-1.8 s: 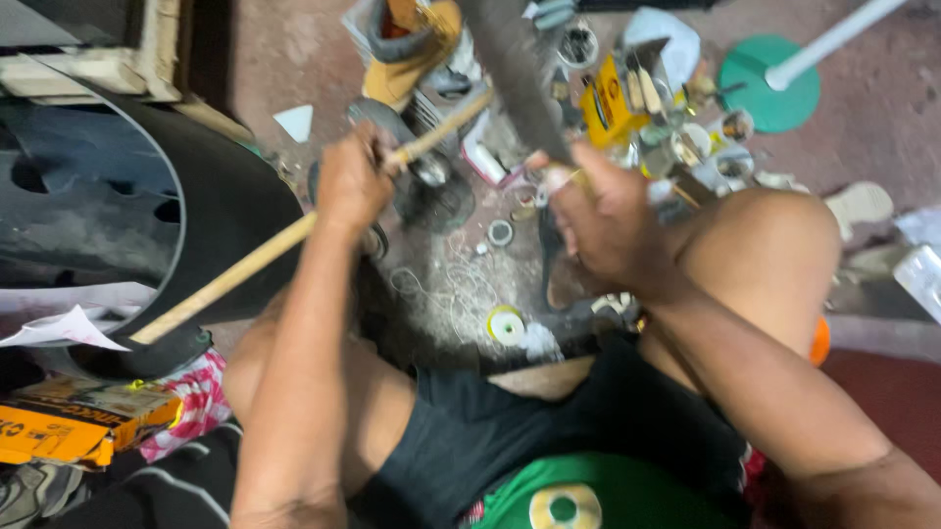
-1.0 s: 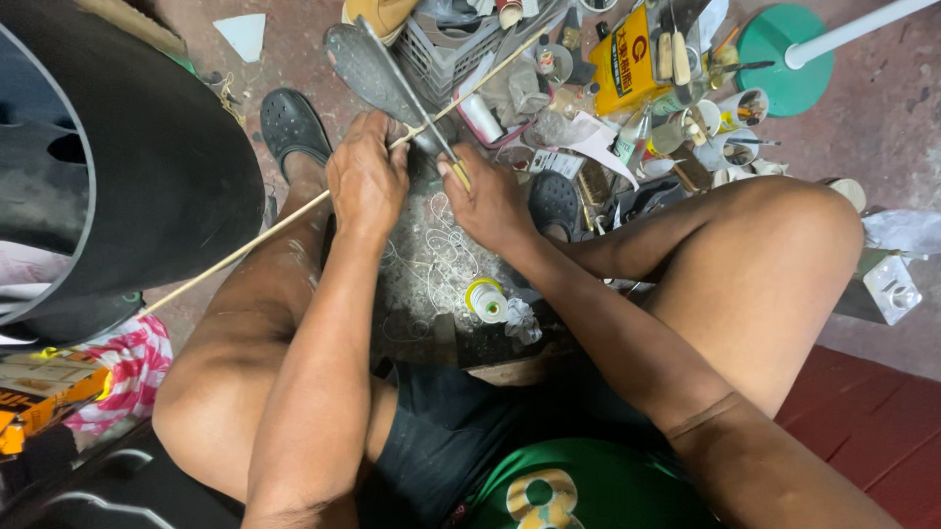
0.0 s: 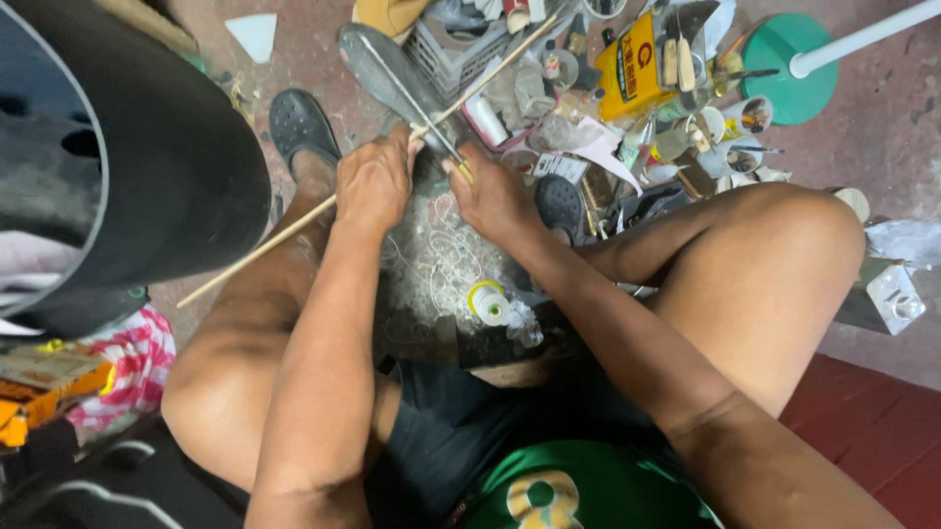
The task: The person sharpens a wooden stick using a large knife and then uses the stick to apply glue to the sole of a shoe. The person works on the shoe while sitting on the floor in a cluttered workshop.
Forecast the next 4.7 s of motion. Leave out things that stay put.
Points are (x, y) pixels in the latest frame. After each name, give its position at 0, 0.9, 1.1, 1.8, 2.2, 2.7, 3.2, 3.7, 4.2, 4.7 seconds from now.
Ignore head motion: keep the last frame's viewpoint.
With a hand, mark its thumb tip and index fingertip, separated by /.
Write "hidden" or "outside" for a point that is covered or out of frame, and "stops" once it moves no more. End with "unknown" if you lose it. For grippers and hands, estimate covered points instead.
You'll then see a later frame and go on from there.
cleaver with yellow handle: (419, 110) (447, 83) (445, 84) (430, 84) (426, 88) (442, 76) outside outside outside (541, 29)
long bamboo stick with a knot: (379, 165) (378, 149) (382, 150) (380, 156) (380, 150) (377, 150) (445, 106) (568, 170) (519, 205) (492, 234)
left hand: (416, 139)/(400, 136) (413, 133)/(401, 130) (414, 132)/(400, 132) (412, 130)/(398, 124) (411, 136)/(403, 133) (405, 133)/(396, 133) (443, 97)/(425, 134) (513, 151)/(547, 195) (460, 65)/outside (488, 81)/(507, 28)
right hand: (444, 163)/(455, 151) (462, 146)/(455, 156) (462, 146)/(457, 154) (457, 149)/(462, 139) (438, 158)/(450, 150) (455, 167)/(443, 153) (723, 37)/(720, 37) (677, 89)/(673, 81) (513, 144)/(533, 137) (498, 158)/(509, 142)

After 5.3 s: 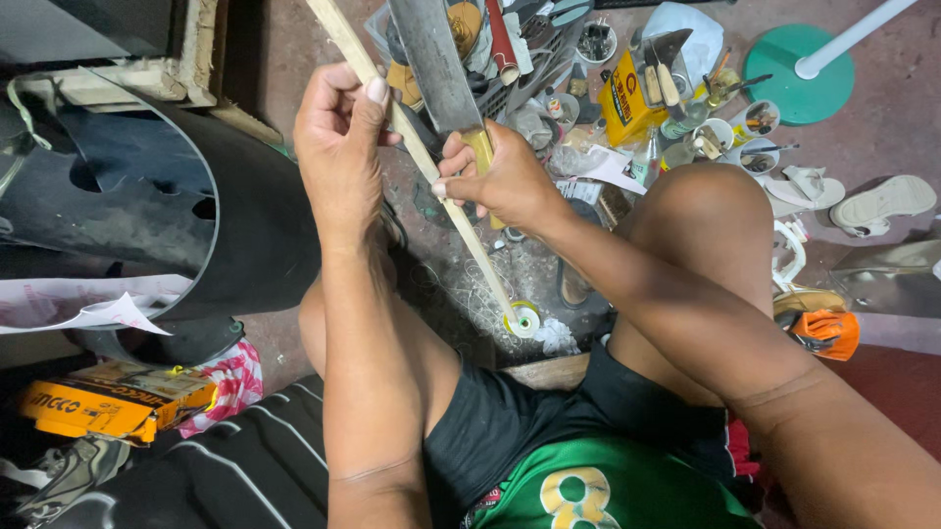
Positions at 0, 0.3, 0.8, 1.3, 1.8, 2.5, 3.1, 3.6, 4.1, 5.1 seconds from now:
cleaver with yellow handle: (444, 81) (432, 90) (424, 74) (412, 69) (447, 91) (430, 116) (426, 118) (417, 119) (408, 122) (428, 116)
long bamboo stick with a knot: (441, 188) (437, 199) (424, 209) (426, 210) (442, 218) (437, 190) (434, 190) (434, 186) (431, 180) (437, 161)
left hand: (376, 81)/(377, 80) (376, 86)/(376, 82) (375, 130)/(371, 118) (413, 172)/(404, 157) (435, 194)/(420, 183) (441, 192)/(433, 170) (442, 192)/(434, 166) (439, 193)/(432, 168) (433, 186)/(431, 162) (435, 185)/(429, 183)
right hand: (441, 189)/(450, 153) (440, 182)/(442, 163) (463, 145)/(455, 150) (476, 161)/(462, 149) (492, 172)/(465, 160) (473, 184)/(451, 160) (472, 185)/(452, 160) (469, 192)/(464, 172) (463, 202)/(460, 167) (468, 185)/(475, 164)

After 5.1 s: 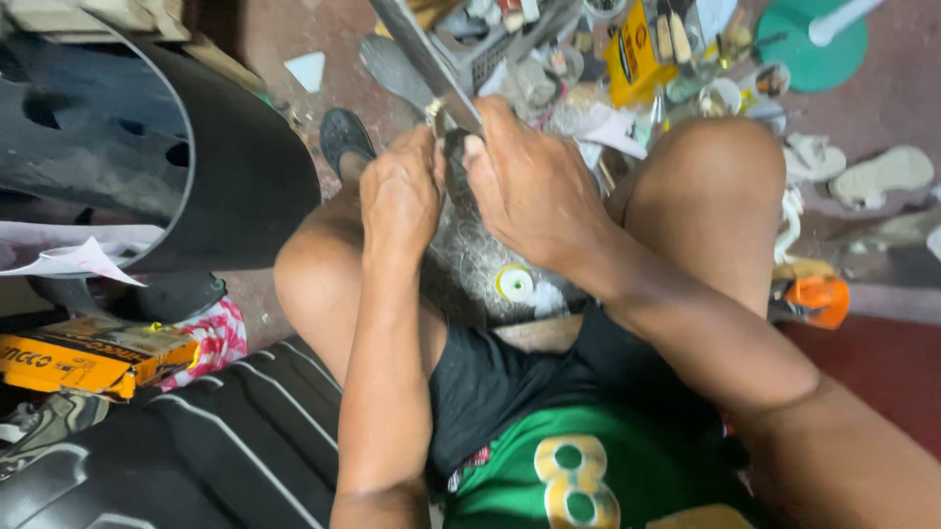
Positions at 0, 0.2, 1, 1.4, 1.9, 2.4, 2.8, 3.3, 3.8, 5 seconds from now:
cleaver with yellow handle: (434, 71) (434, 78) (426, 91) (414, 110) (422, 169) (476, 193) (512, 120) (481, 101) (477, 126) (491, 98)
long bamboo stick with a knot: (437, 123) (443, 143) (426, 136) (416, 138) (390, 148) (381, 173) (322, 181) (138, 231) (225, 315) (342, 167)
thin bamboo strip: hidden hidden hidden hidden hidden (318, 147) (203, 163) outside (146, 315) (428, 241)
left hand: (433, 149)/(428, 147) (440, 157)/(435, 150) (422, 142)/(408, 125) (419, 131)/(409, 121) (402, 118)/(392, 110) (218, 133)/(231, 150) (67, 158)/(91, 187) outside (95, 297)/(85, 304) (370, 275)/(372, 268)
right hand: (475, 152)/(483, 128) (472, 153)/(480, 123) (462, 161)/(477, 145) (459, 179)/(468, 159) (460, 213)/(465, 200) (520, 232)/(526, 232) (546, 177)/(560, 189) (509, 153)/(513, 159) (505, 172)/(510, 175) (505, 187)/(503, 156)

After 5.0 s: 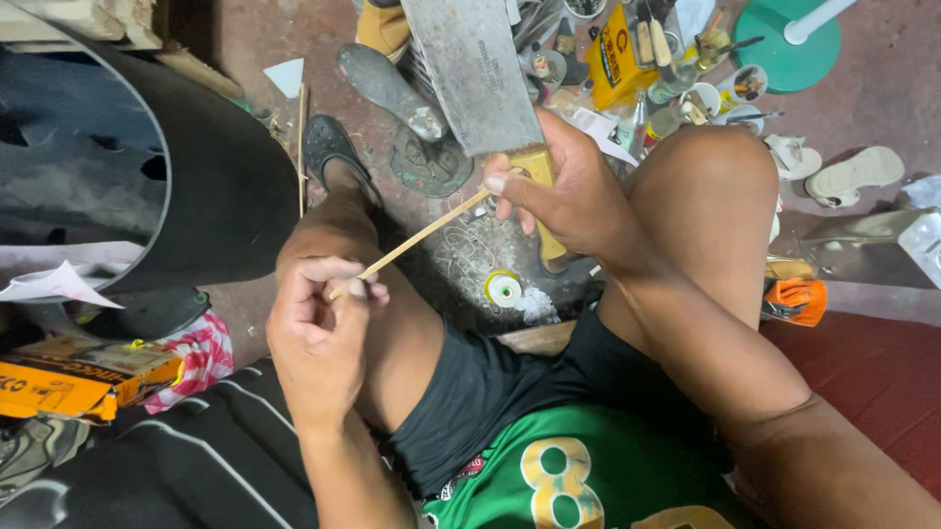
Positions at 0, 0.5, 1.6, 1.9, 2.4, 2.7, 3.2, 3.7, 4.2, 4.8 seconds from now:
cleaver with yellow handle: (478, 88) (504, 90) (510, 82) (531, 84) (441, 306) (439, 316) (445, 265) (529, 180) (456, 328) (483, 263)
thin bamboo strip: (415, 240) (463, 234) (499, 243) (484, 224) (455, 249) (452, 263) (462, 288) (495, 298) (470, 285) (505, 313)
left hand: (355, 276)/(356, 268) (424, 270)/(427, 248) (488, 271)/(502, 263) (478, 261)/(492, 262) (472, 315)/(468, 298) (472, 322)/(470, 314) (462, 301)/(479, 308) (492, 320)/(504, 336) (474, 328)/(481, 330) (506, 337)/(512, 349)
right hand: (494, 182)/(492, 149) (516, 178)/(510, 139) (521, 170)/(519, 122) (545, 152)/(539, 117) (523, 321)/(490, 271) (510, 320)/(487, 279) (497, 283)/(495, 258) (539, 211)/(546, 205) (527, 332)/(502, 298) (540, 231)/(537, 218)

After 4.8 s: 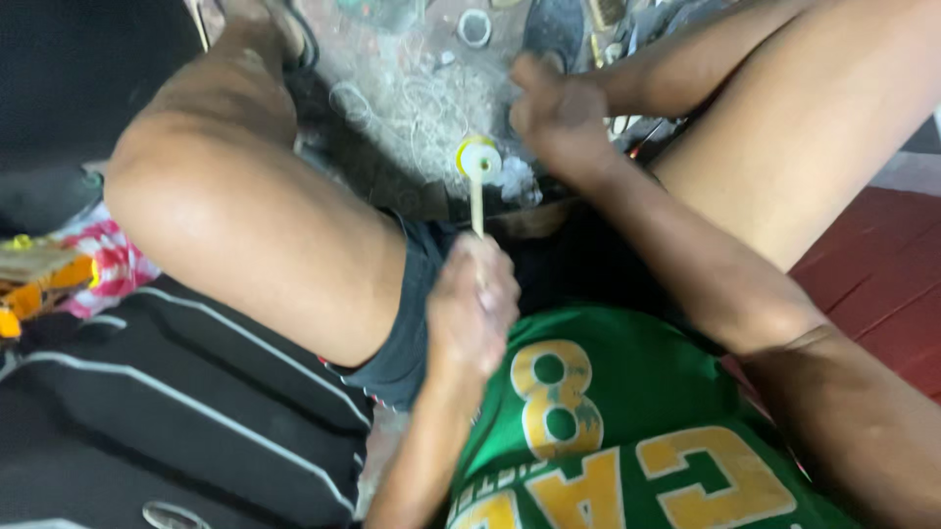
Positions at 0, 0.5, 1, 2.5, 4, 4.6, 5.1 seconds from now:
cleaver with yellow handle: (448, 155) (481, 64) (427, 163) (460, 228) (560, 52) (550, 46) (548, 60)
thin bamboo strip: (478, 220) (491, 218) (466, 190) (486, 161) (529, 195) (425, 116) (426, 100)
left hand: (479, 250)/(486, 265) (494, 243)/(506, 257) (462, 236)/(485, 249) (480, 242)/(491, 249) (502, 217)/(496, 200) (497, 179)/(511, 161) (476, 170)/(495, 188)
right hand: (526, 103)/(522, 84) (491, 142)/(480, 99) (524, 194)/(513, 147) (562, 218)/(533, 170) (568, 139)/(566, 121) (539, 157)/(528, 137) (546, 163)/(543, 146)

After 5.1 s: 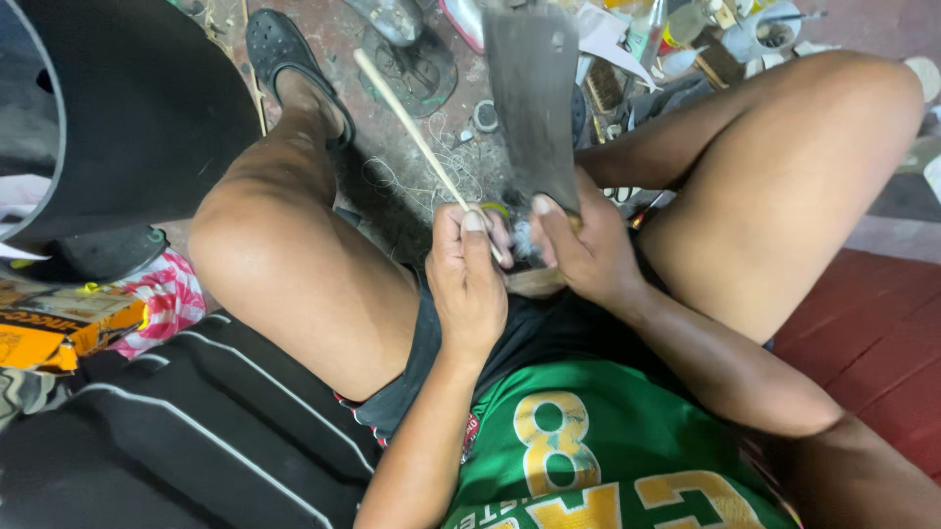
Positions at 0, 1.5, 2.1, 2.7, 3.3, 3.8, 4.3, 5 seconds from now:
cleaver with yellow handle: (535, 118) (456, 285) (504, 83) (451, 234) (458, 275) (483, 173) (463, 251) (481, 131)
thin bamboo strip: (429, 156) (481, 177) (488, 191) (472, 173) (471, 185) (498, 199) (482, 190) (494, 207)
left hand: (474, 213)/(492, 228) (494, 282)/(481, 248) (500, 262)/(506, 276) (481, 252)/(489, 278) (489, 278)/(498, 298) (500, 279)/(507, 301) (488, 265)/(500, 289) (496, 279)/(501, 299)
right hand: (538, 204)/(536, 190) (553, 271)/(510, 237) (584, 166)/(569, 118) (547, 232)/(513, 198) (558, 267)/(523, 238) (577, 202)/(553, 153) (555, 229)/(523, 203) (560, 175)/(547, 132)

